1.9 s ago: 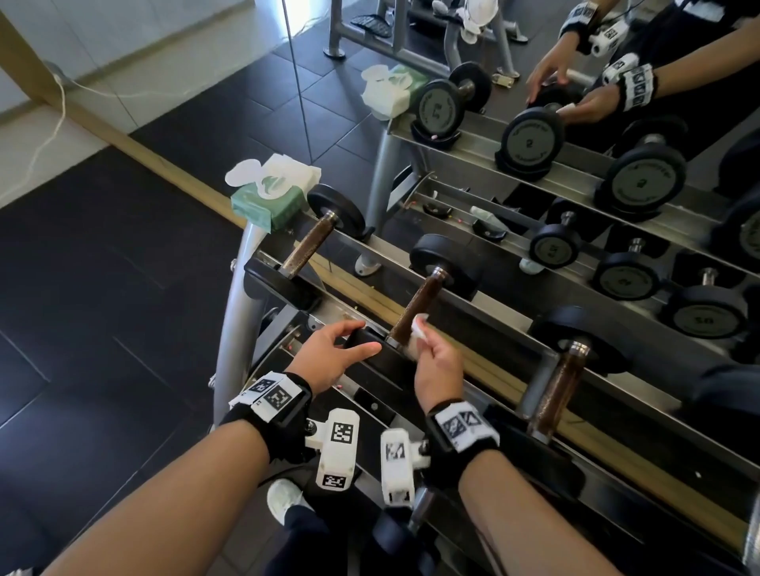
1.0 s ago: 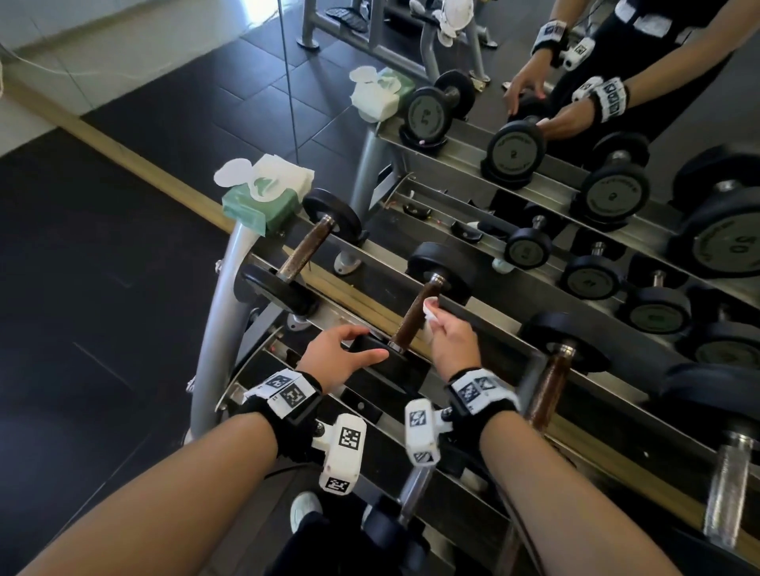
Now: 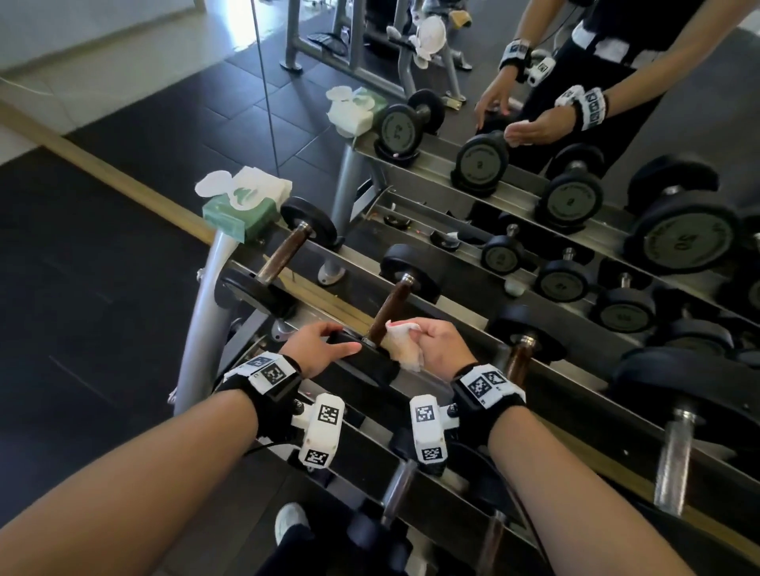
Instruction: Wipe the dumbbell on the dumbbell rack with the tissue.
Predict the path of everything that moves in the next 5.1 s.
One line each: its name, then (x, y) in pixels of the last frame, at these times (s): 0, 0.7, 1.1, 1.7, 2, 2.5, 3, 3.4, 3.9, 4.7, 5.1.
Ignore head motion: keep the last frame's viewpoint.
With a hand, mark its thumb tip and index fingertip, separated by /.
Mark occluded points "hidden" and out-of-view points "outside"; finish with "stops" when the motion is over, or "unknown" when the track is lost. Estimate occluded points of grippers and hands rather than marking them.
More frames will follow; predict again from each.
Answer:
white stained tissue: (404, 344) (555, 385) (547, 374) (546, 375) (520, 411) (528, 389) (537, 365) (531, 410) (525, 382) (515, 347) (501, 381)
left hand: (357, 346)/(343, 326) (505, 417)/(472, 379) (504, 424)/(465, 390) (489, 425)/(463, 395) (486, 425)/(465, 395) (489, 425)/(464, 394) stops
right hand: (407, 332)/(388, 331) (567, 380)/(558, 375) (552, 369)/(538, 364) (550, 372)/(533, 359) (522, 417)/(504, 407) (530, 398)/(516, 381) (538, 369)/(526, 357) (526, 408)/(511, 405) (530, 395)/(517, 376) (532, 357)/(509, 351) (519, 397)/(495, 389)

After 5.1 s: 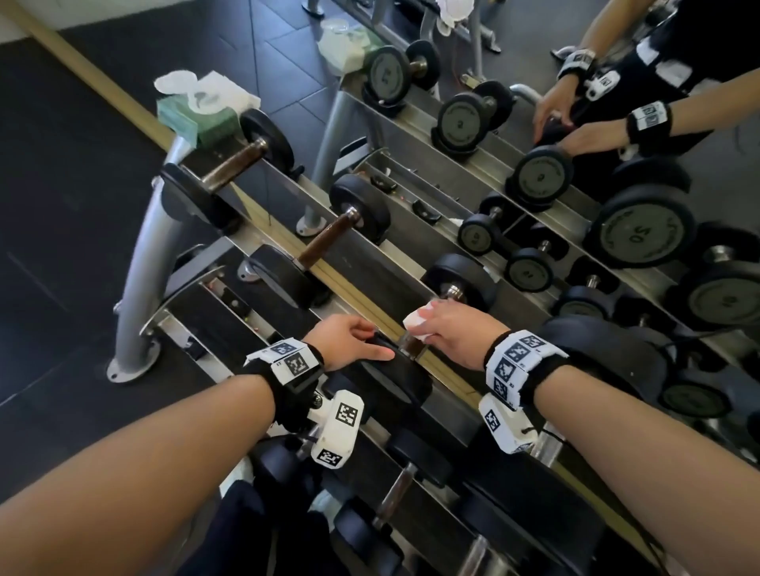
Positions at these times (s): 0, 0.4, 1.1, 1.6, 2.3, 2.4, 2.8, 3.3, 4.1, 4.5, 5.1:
white stained tissue: (414, 321) (410, 325) (430, 310) (410, 330) (436, 314) (439, 310) (437, 305) (450, 327) (437, 322) (411, 319) (404, 304)
left hand: (393, 356)/(377, 331) (390, 356)/(376, 330) (391, 354)/(375, 328) (391, 354)/(376, 329) (390, 353)/(376, 329) (389, 353)/(375, 330) (390, 352)/(376, 330) (392, 355)/(379, 332) (404, 319)/(400, 298) (403, 309)/(411, 304) (398, 297)/(404, 296)
right hand: (426, 337)/(409, 329) (442, 351)/(411, 334) (458, 327)/(428, 311) (444, 351)/(409, 333) (470, 335)/(427, 303) (469, 335)/(432, 303) (455, 318)/(434, 298) (456, 320)/(446, 330) (451, 314)/(437, 301) (431, 314)/(436, 313) (415, 364)/(417, 356)

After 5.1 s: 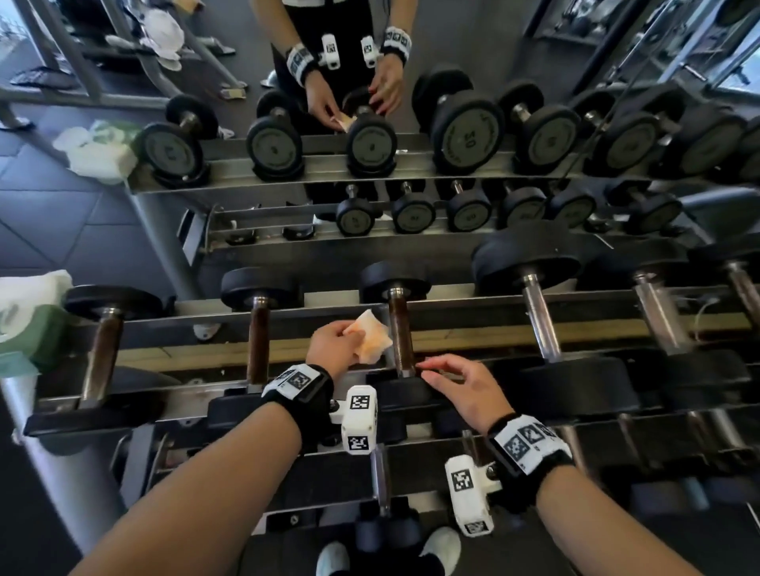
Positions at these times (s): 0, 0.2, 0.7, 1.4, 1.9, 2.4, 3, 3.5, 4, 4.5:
white stained tissue: (369, 336) (377, 323) (384, 321) (382, 332) (381, 343) (387, 344) (387, 327) (380, 358) (388, 326) (392, 370)
left hand: (360, 335)/(363, 329) (374, 324)/(378, 312) (381, 311)/(388, 305) (378, 321)/(385, 312) (378, 333)/(387, 324) (383, 337)/(388, 326) (386, 319)/(391, 310) (374, 344)/(386, 339) (389, 319)/(397, 311) (383, 370)/(401, 371)

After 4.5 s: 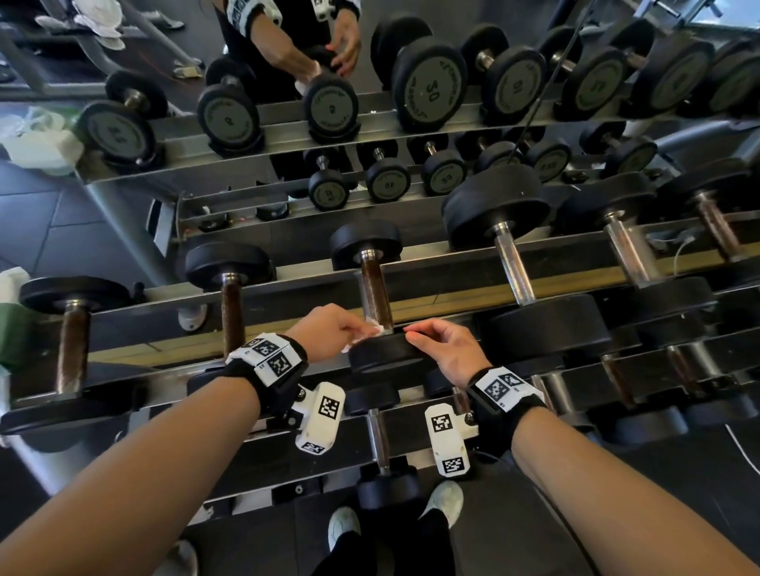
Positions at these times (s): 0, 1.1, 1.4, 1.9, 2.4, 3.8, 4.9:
white stained tissue: (367, 331) (360, 296) (363, 307) (362, 299) (361, 300) (437, 264) (514, 279)
left hand: (359, 332)/(377, 331) (358, 285)/(373, 284) (362, 301)/(378, 305) (367, 301)/(380, 295) (361, 304)/(375, 298) (430, 258)/(442, 243) (519, 287)/(529, 289)
right hand: (407, 338)/(405, 332) (407, 338)/(404, 331) (406, 338)/(405, 331) (408, 338)/(405, 331) (407, 338)/(404, 332) (503, 278)/(495, 266) (577, 302)/(563, 292)

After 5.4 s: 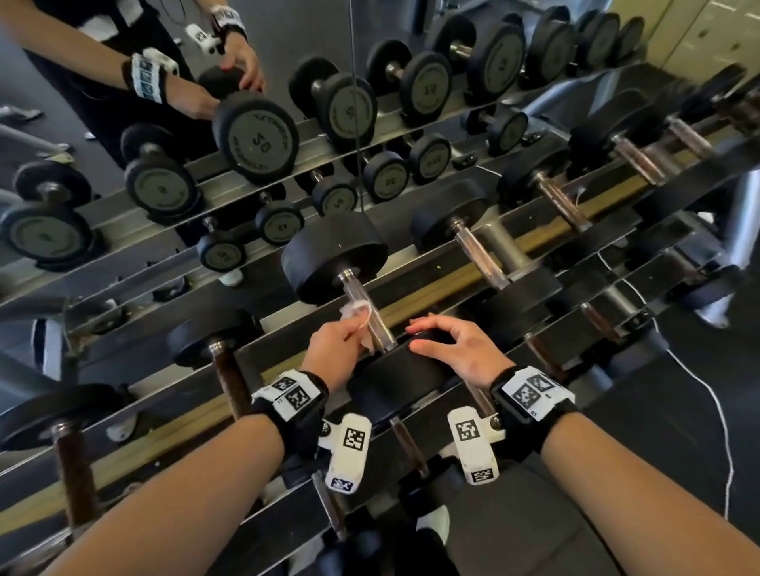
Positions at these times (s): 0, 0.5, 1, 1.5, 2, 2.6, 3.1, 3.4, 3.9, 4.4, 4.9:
white stained tissue: (357, 317) (356, 353) (354, 319) (356, 319) (360, 325) (364, 323) (361, 289) (378, 324) (371, 307) (378, 324) (376, 309)
left hand: (364, 330)/(376, 315) (356, 351)/(368, 337) (354, 307)/(358, 302) (352, 318)/(357, 304) (356, 319)/(361, 306) (358, 323)/(370, 304) (353, 327)/(368, 291) (343, 355)/(390, 329) (359, 324)/(386, 301) (374, 320)/(394, 317) (376, 345)/(400, 335)
right hand: (415, 346)/(411, 332) (414, 346)/(408, 333) (412, 348)/(408, 331) (413, 349)/(409, 333) (412, 350)/(409, 334) (412, 348)/(410, 331) (414, 346)/(413, 326) (413, 344)/(412, 325) stops

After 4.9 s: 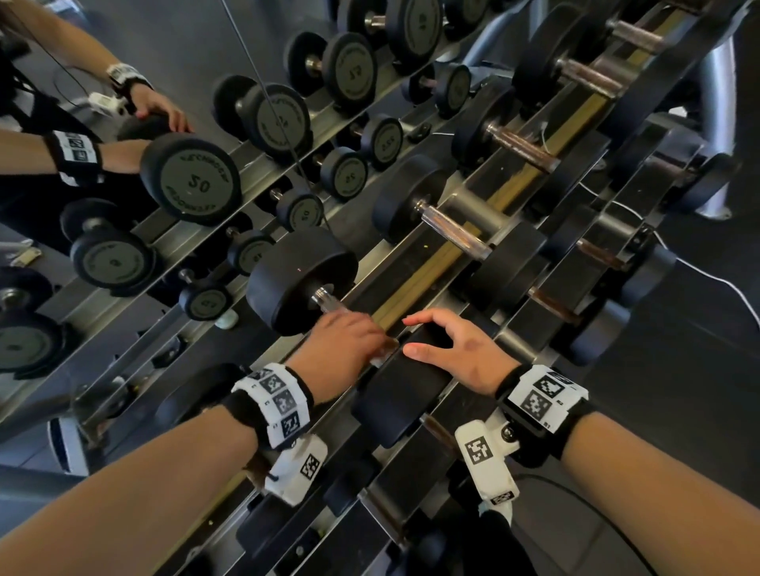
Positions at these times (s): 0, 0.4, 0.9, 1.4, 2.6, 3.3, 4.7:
white stained tissue: (359, 322) (354, 311) (381, 336) (370, 328) hidden (382, 334) (332, 320)
left hand: (370, 359)/(393, 340) (363, 352)/(385, 329) (373, 358)/(395, 342) (360, 341)/(378, 322) (376, 341)/(386, 336) (364, 338)/(386, 324) (341, 332)/(332, 314)

